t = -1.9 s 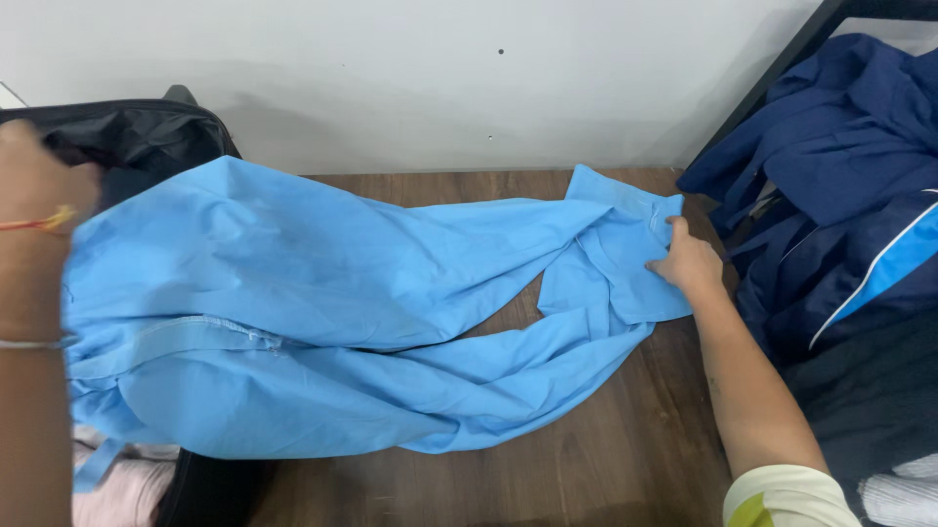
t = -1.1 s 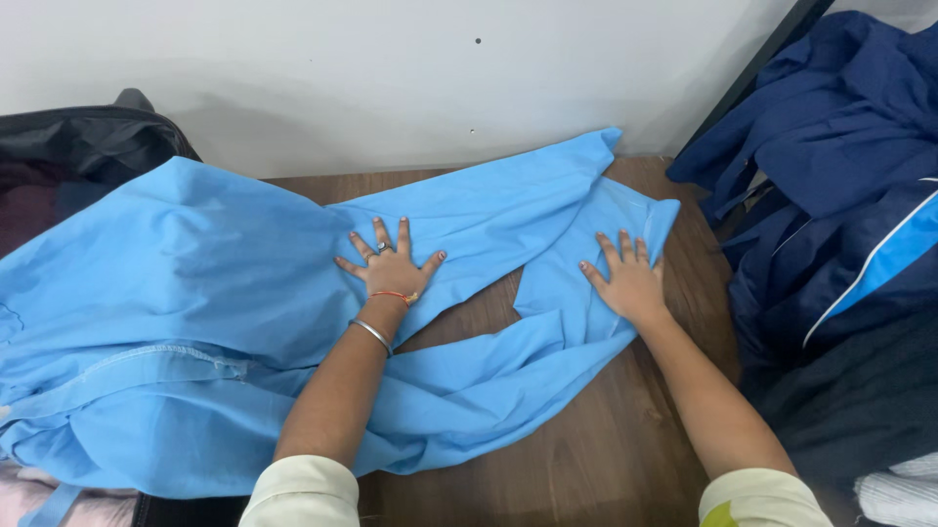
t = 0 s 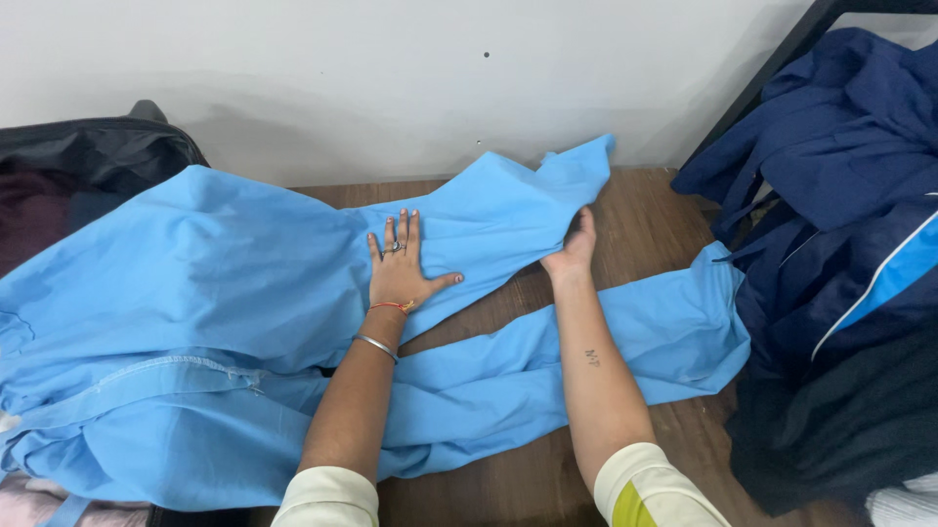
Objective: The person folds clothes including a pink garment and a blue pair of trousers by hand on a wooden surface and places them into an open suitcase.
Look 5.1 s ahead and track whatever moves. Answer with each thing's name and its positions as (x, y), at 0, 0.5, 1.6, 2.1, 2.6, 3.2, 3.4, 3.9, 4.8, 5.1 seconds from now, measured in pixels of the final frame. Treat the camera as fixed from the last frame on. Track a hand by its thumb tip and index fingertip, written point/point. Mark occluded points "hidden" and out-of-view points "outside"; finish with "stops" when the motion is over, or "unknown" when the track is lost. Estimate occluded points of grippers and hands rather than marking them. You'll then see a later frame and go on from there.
light blue trousers: (337, 307) (342, 304) (409, 331) (409, 319) (356, 298) (389, 286) (389, 293) (390, 295) (379, 291) (376, 291)
left hand: (464, 280)/(410, 213) (463, 288)/(425, 221) (405, 337)/(395, 265) (434, 295)/(405, 228) (468, 249)/(432, 209) (365, 118)/(362, 106) (171, 158)/(125, 140) (93, 276)/(22, 277) (82, 416)/(86, 335) outside
right hand: (582, 202)/(563, 189) (706, 174)/(727, 153) (606, 239)/(641, 256) (631, 202)/(670, 170) (591, 241)/(625, 210) (491, 258)/(502, 221) (480, 265)/(491, 226) (486, 260)/(496, 222) (374, 458)/(372, 423) (412, 356)/(410, 362)

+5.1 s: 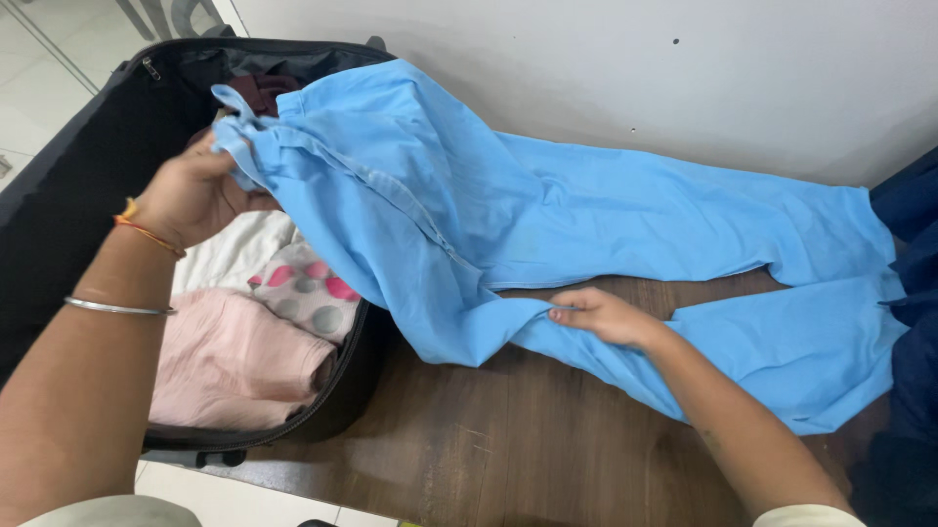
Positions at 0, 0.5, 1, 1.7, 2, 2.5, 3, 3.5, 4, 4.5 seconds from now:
light blue trousers: (520, 256) (540, 257) (544, 248) (538, 259) (538, 268) (537, 262) (522, 233) (542, 239) (536, 237) (509, 243)
left hand: (237, 156)/(264, 131) (327, 217)/(345, 226) (335, 144)/(306, 155) (359, 273)/(309, 199) (373, 308)/(416, 249) (244, 266)/(248, 249) (241, 142)/(250, 82) (350, 128)/(293, 135) (313, 133)/(274, 109) (318, 42)/(309, 18)
right hand: (554, 314)/(546, 321) (567, 280)/(579, 256) (549, 297)/(543, 287) (540, 321)/(546, 335) (608, 264)/(607, 276) (668, 308)/(657, 285) (756, 216)/(734, 207) (591, 221)/(601, 201) (592, 233)/(595, 216) (599, 282)/(602, 251)

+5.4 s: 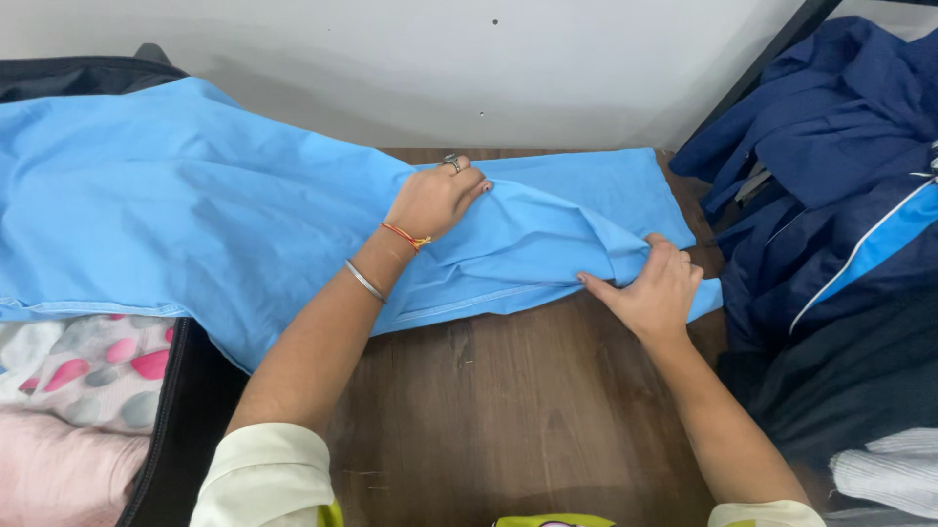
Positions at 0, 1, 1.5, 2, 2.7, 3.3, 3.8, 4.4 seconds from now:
light blue trousers: (344, 227) (386, 231) (392, 241) (341, 245) (331, 251) (303, 252) (325, 239) (387, 269)
left hand: (488, 188)/(475, 188) (391, 115)/(386, 119) (369, 152)/(360, 154) (434, 216)/(407, 182) (428, 225)/(406, 194) (428, 226)/(407, 196) (465, 208)/(457, 168) (386, 217)/(380, 178)
right hand: (605, 271)/(649, 242) (810, 208)/(809, 196) (748, 155)/(755, 138) (601, 200)/(626, 179) (647, 182)/(652, 181) (519, 206)/(550, 183) (592, 224)/(622, 211) (656, 216)/(691, 201)

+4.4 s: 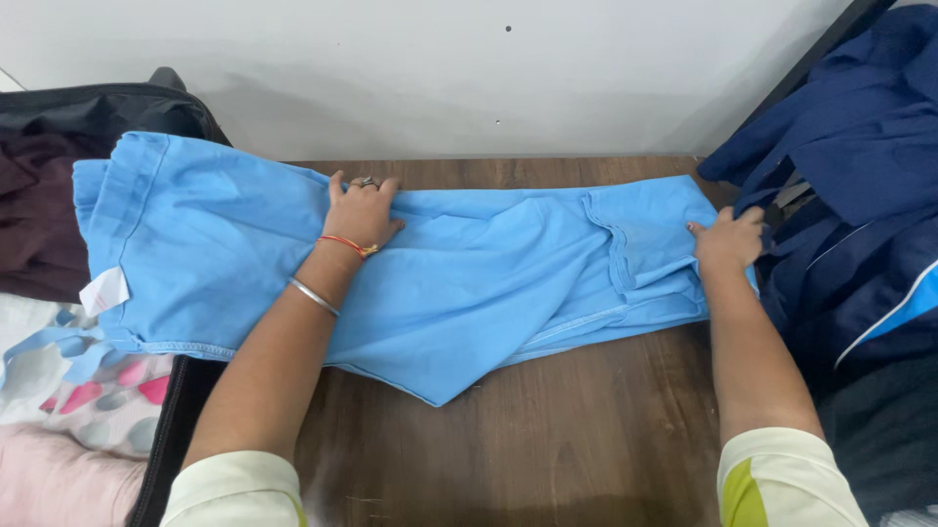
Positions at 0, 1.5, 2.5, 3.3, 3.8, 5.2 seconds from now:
light blue trousers: (403, 278) (395, 263) (418, 277) (406, 271) (373, 261) (535, 287)
left hand: (401, 227)/(395, 186) (576, 276)/(563, 229) (431, 226)/(412, 195) (605, 288)/(597, 242) (522, 227)/(513, 206) (556, 278)/(534, 238)
right hand: (687, 225)/(726, 209) (578, 237)/(586, 213) (613, 231)/(618, 214) (702, 255)/(703, 239) (568, 284)/(564, 268) (742, 267)/(766, 265)

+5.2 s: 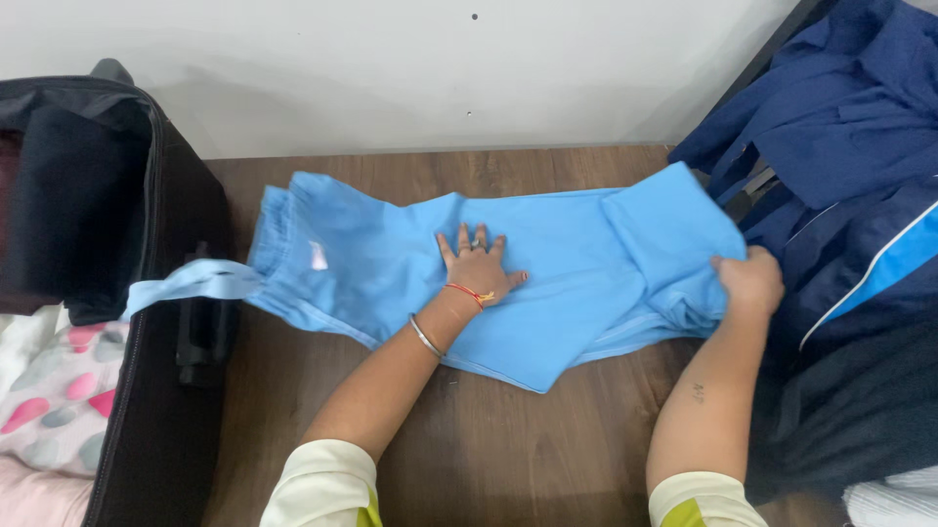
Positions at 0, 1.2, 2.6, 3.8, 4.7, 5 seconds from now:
light blue trousers: (506, 285) (447, 276) (476, 289) (436, 292) (414, 253) (405, 241)
left hand: (525, 276)/(502, 236) (503, 260)/(502, 234) (427, 243)/(427, 220) (359, 210)/(403, 212) (432, 201)/(420, 185) (383, 198)/(373, 180)
right hand: (707, 259)/(730, 256) (525, 274)/(540, 228) (484, 254)/(470, 235) (422, 299)/(413, 245) (392, 248)/(409, 196) (399, 222)/(408, 187)

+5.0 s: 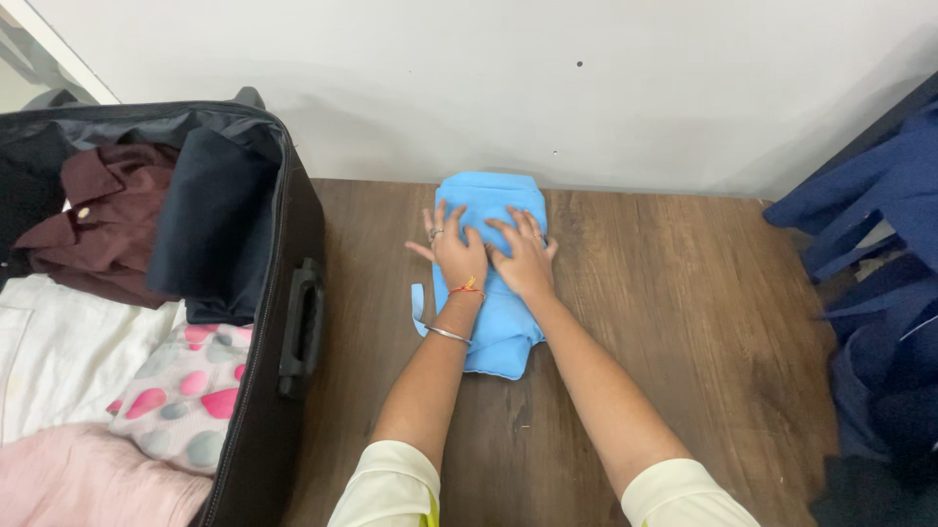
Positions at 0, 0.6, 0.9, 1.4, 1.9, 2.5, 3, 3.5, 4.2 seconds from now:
light blue trousers: (491, 274) (487, 295) (471, 306) (397, 240) outside outside outside (115, 496) hidden
left hand: (472, 229)/(464, 211) (461, 256)/(424, 236) (428, 258)/(403, 247) (293, 117)/(328, 120) outside (100, 398)/(23, 380) (152, 351)/(76, 333) (517, 286)/(491, 210) (648, 296)/(613, 250)
right hand: (484, 253)/(496, 220) (502, 258)/(545, 240) (494, 292)/(510, 265) (448, 201)/(437, 138) (7, 403)/(36, 250) (155, 458)/(77, 467) (116, 491)/(119, 469) (582, 336)/(595, 284) (641, 363)/(659, 310)

